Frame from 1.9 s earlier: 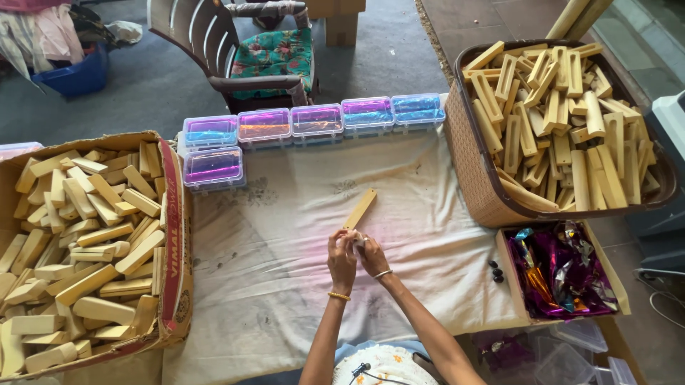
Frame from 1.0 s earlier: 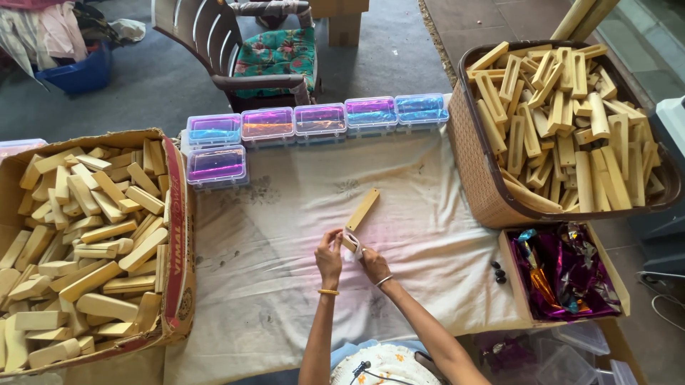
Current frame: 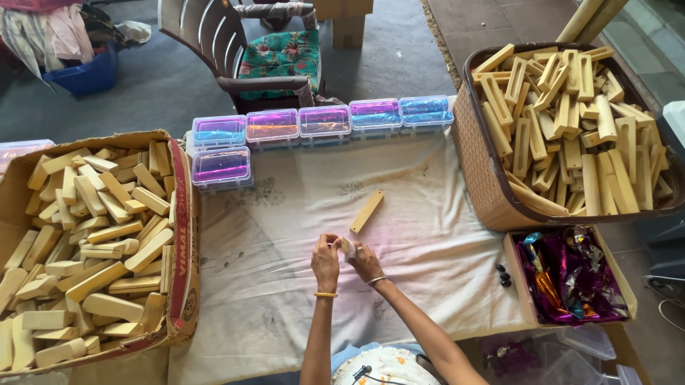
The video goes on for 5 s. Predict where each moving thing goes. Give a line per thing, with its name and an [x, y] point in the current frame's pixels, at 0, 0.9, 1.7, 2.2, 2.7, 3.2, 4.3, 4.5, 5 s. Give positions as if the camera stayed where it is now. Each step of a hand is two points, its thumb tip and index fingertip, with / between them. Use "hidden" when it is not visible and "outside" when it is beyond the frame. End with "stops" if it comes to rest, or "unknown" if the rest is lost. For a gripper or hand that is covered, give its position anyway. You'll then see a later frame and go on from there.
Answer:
hollow wooden box base: [346, 248] [351, 241] [353, 240] [357, 241] [348, 243] [349, 245] [345, 246] [346, 245] [369, 243]
small white wiping cloth: [352, 249] [356, 242] [361, 247] [361, 248] [360, 257] [357, 255] [356, 252] [360, 251] [394, 231]
left hand: [339, 240]/[335, 239] [345, 235]/[346, 224] [348, 234]/[348, 225] [353, 230]/[346, 227] [336, 228]/[334, 220] [350, 235]/[349, 229] [337, 233]/[334, 234] [331, 232]/[328, 231] [348, 238]/[346, 234]
right hand: [348, 257]/[352, 239] [350, 249]/[356, 236] [349, 254]/[351, 253] [355, 252]/[363, 232] [349, 258]/[360, 246] [344, 267]/[345, 261] [352, 253]/[361, 230] [352, 254]/[362, 237] [385, 230]/[390, 221]

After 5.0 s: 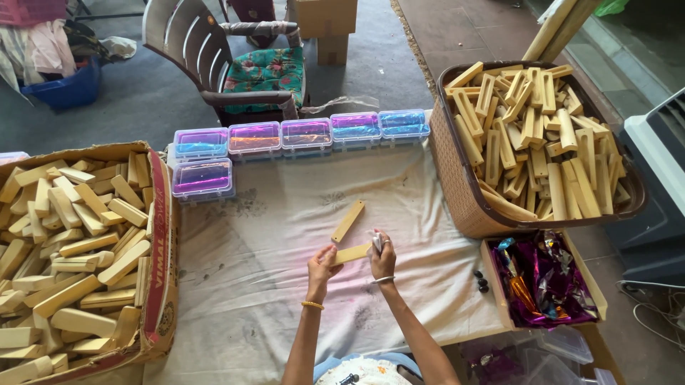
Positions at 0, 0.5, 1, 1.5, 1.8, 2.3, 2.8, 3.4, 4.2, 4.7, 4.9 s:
hollow wooden box base: [352, 253] [359, 258] [346, 257] [330, 253] [335, 257] [344, 265] [346, 284] [361, 267] [352, 265] stops
small white wiping cloth: [377, 242] [378, 247] [367, 249] [357, 261] [337, 262] [348, 254] [347, 250] [377, 242] [367, 251] [374, 235] [367, 241]
left hand: [332, 249]/[330, 246] [348, 260]/[349, 252] [324, 254]/[331, 251] [336, 253]/[330, 242] [330, 258]/[336, 259] [352, 265]/[347, 274] [343, 256]/[355, 273] [366, 282]/[358, 259] [354, 274]/[350, 258] [336, 255]/[352, 272] [338, 257]/[350, 272]
right hand: [368, 240]/[372, 232] [381, 235]/[373, 243] [364, 249]/[364, 242] [354, 256]/[351, 245] [339, 266]/[339, 242] [345, 250]/[349, 238] [355, 245]/[351, 239] [376, 235]/[375, 236] [361, 248]/[361, 243] [368, 245]/[367, 243] [360, 251]/[362, 252]

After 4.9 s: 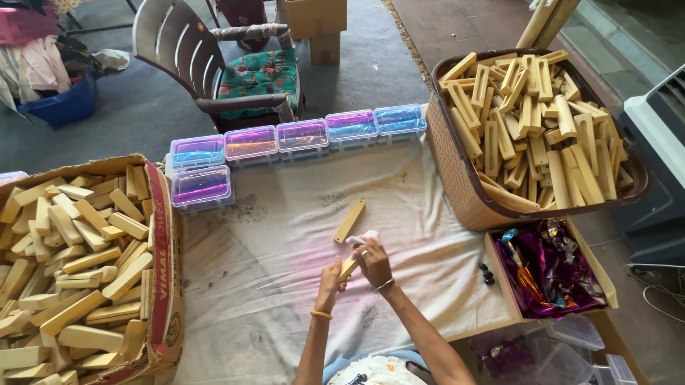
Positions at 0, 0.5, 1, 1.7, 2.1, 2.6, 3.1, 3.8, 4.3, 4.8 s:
hollow wooden box base: [350, 265] [350, 267] [362, 264] [340, 265] [360, 258] [349, 273] [347, 268] [346, 268] [339, 260] [335, 262]
small white wiping cloth: [364, 238] [362, 243] [377, 246] [348, 252] [345, 262] [350, 274] [355, 271] [348, 270] [343, 261] [336, 260]
left hand: [336, 256]/[349, 270] [340, 257]/[345, 277] [349, 263]/[351, 271] [319, 252]/[330, 274] [325, 252]/[338, 271] [338, 258]/[339, 271] [345, 259]/[341, 262] [336, 256]/[336, 260] [315, 250]/[325, 261] [316, 252]/[324, 261]
right hand: [357, 249]/[359, 249] [357, 258]/[353, 243] [370, 239]/[366, 245] [340, 267]/[336, 252] [336, 274]/[336, 256] [343, 285]/[350, 266] [350, 272]/[360, 264] [349, 288]/[352, 273] [352, 260]/[355, 253] [343, 262]/[344, 249]

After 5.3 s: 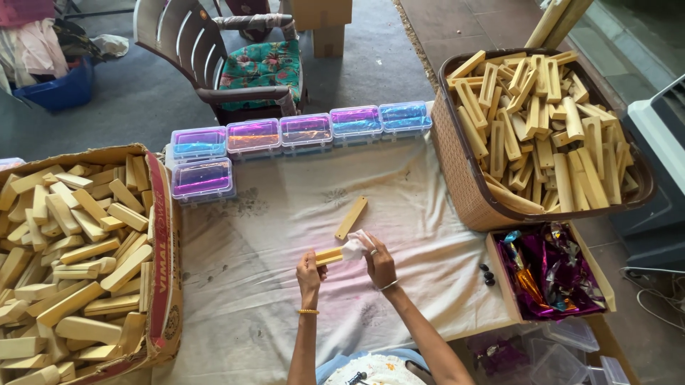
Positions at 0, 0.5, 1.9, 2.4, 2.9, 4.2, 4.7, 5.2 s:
hollow wooden box base: [333, 255] [348, 253] [328, 243] [333, 244] [320, 244] [360, 264] [359, 272] [364, 272]
small white wiping cloth: [356, 246] [373, 234] [337, 234] [345, 242] [331, 268] [364, 247] [364, 256] [376, 261]
left hand: [310, 248]/[320, 259] [340, 252]/[336, 252] [323, 251]/[333, 262] [327, 253]/[333, 257] [314, 251]/[325, 262] [367, 271]/[362, 274] [361, 286]/[354, 274] [363, 285]/[359, 273]
right hand: [360, 249]/[357, 235] [372, 238]/[367, 247] [343, 247]/[337, 245] [343, 255]/[338, 255] [339, 275]/[338, 274] [375, 237]/[371, 246] [359, 253]/[363, 251] [377, 243]/[369, 261]

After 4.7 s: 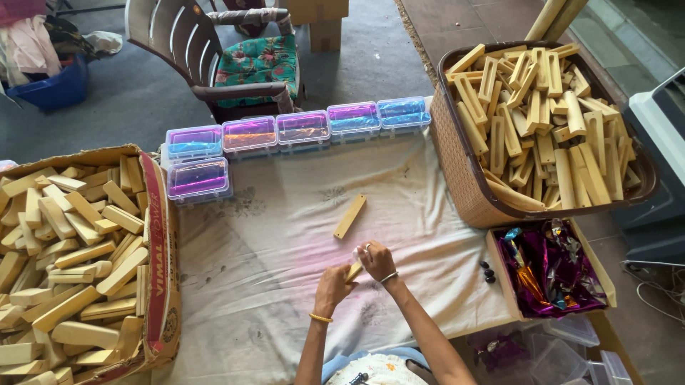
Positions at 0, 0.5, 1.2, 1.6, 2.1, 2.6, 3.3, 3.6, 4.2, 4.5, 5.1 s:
hollow wooden box base: [355, 269] [360, 270] [302, 244] [294, 245] stops
flat wooden lid with holes: [350, 216] [350, 216] [350, 216] [357, 221] [357, 247] [338, 259] [358, 258] [351, 253] [342, 254] [351, 256] [343, 264]
small white wiping cloth: [361, 253] [373, 258] [375, 261] [380, 256] [376, 243] [344, 257] [341, 251] [365, 248] [357, 249] [334, 252] [359, 252]
left hand: [358, 284]/[351, 272] [360, 282]/[356, 271] [317, 250]/[303, 232] [358, 248]/[349, 231] [344, 261]/[331, 248] [329, 255]/[324, 245] [335, 241]/[340, 250] [336, 245]/[333, 247] [330, 249]/[341, 250] [333, 252]/[347, 254] [327, 258]/[345, 260]
right hand: [355, 250]/[359, 249] [375, 241]/[366, 259] [383, 247]/[380, 261] [392, 241]/[379, 257] [392, 236]/[376, 231] [348, 263]/[346, 247] [348, 259]/[345, 240] [363, 259]/[363, 240] [353, 249]/[345, 240] [342, 248]/[337, 241] [356, 253]/[353, 247]

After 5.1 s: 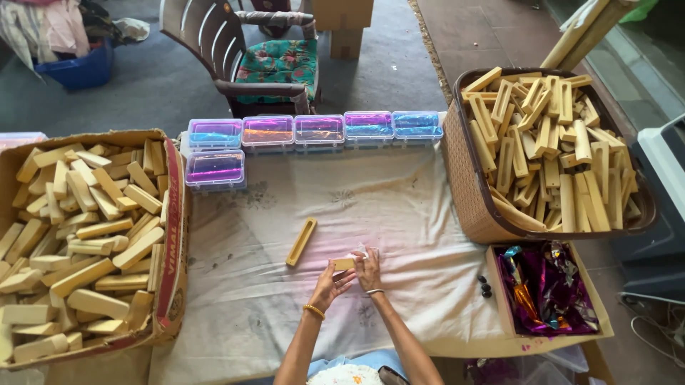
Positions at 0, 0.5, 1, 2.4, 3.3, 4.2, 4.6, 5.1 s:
flat wooden lid with holes: [346, 264] [338, 259] [339, 252] [347, 252] [349, 250] [351, 250] [347, 253] [343, 244]
small white wiping cloth: [362, 256] [344, 255] [340, 246] [349, 252] [361, 257] [351, 246] [364, 258] [354, 254]
left hand: [330, 259]/[346, 262] [336, 253]/[339, 247] [333, 247]/[335, 238] [342, 250]/[338, 237] [344, 247]/[337, 233] [348, 252]/[348, 239] [334, 249]/[337, 235] [336, 240]/[335, 231]
right hand: [358, 256]/[355, 249] [354, 254]/[353, 244] [343, 255]/[343, 245] [358, 256]/[354, 249] [361, 257]/[358, 250] [358, 250]/[358, 243] [360, 262]/[364, 251] [343, 256]/[349, 239]

